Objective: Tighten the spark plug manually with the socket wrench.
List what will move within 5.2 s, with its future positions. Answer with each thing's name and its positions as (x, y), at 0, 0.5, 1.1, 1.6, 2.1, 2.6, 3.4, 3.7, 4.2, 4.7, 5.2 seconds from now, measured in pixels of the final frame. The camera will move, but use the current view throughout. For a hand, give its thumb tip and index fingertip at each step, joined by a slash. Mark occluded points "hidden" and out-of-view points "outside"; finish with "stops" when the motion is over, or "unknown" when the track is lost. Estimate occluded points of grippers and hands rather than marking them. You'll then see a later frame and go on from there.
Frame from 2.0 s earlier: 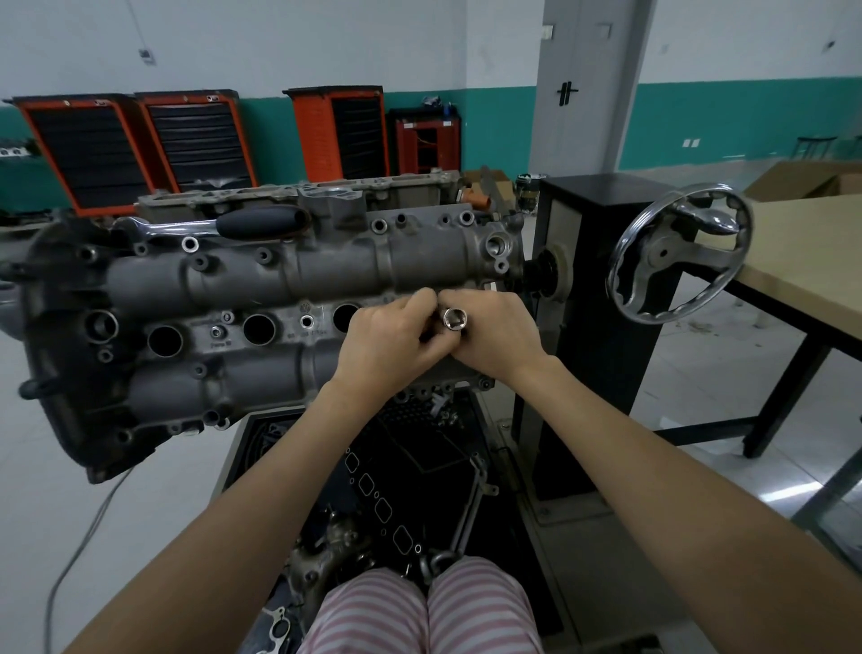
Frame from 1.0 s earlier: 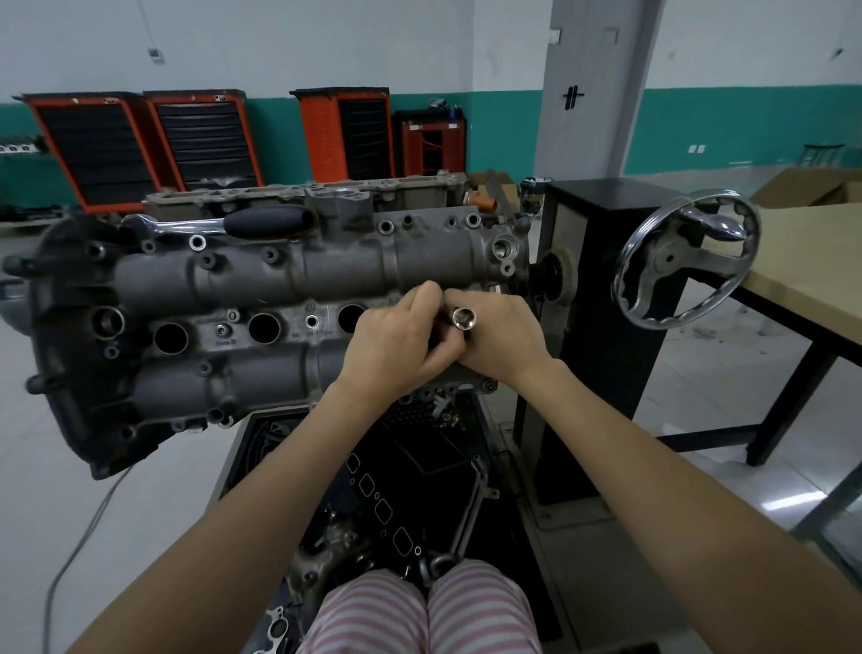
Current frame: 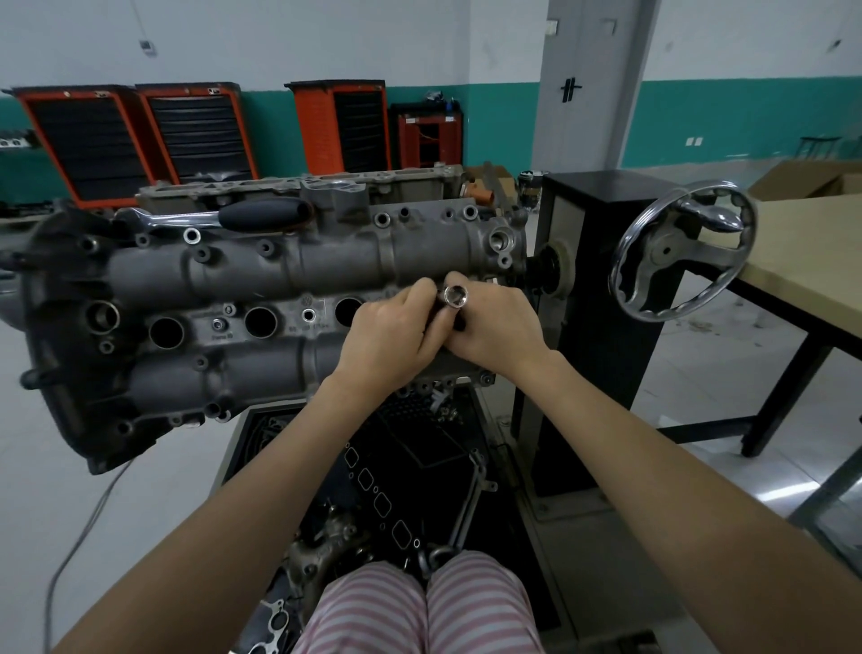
chrome spark plug socket wrench: (453, 297) (453, 303) (453, 295) (451, 293) (453, 291) (462, 304) (464, 317) stops
left hand: (449, 298)/(423, 310) (450, 301)/(420, 314) (450, 299)/(424, 309) (449, 296)/(426, 308) (455, 292)/(426, 307) (450, 301)/(423, 318) (452, 311)/(424, 314) (452, 303)/(420, 323) stops

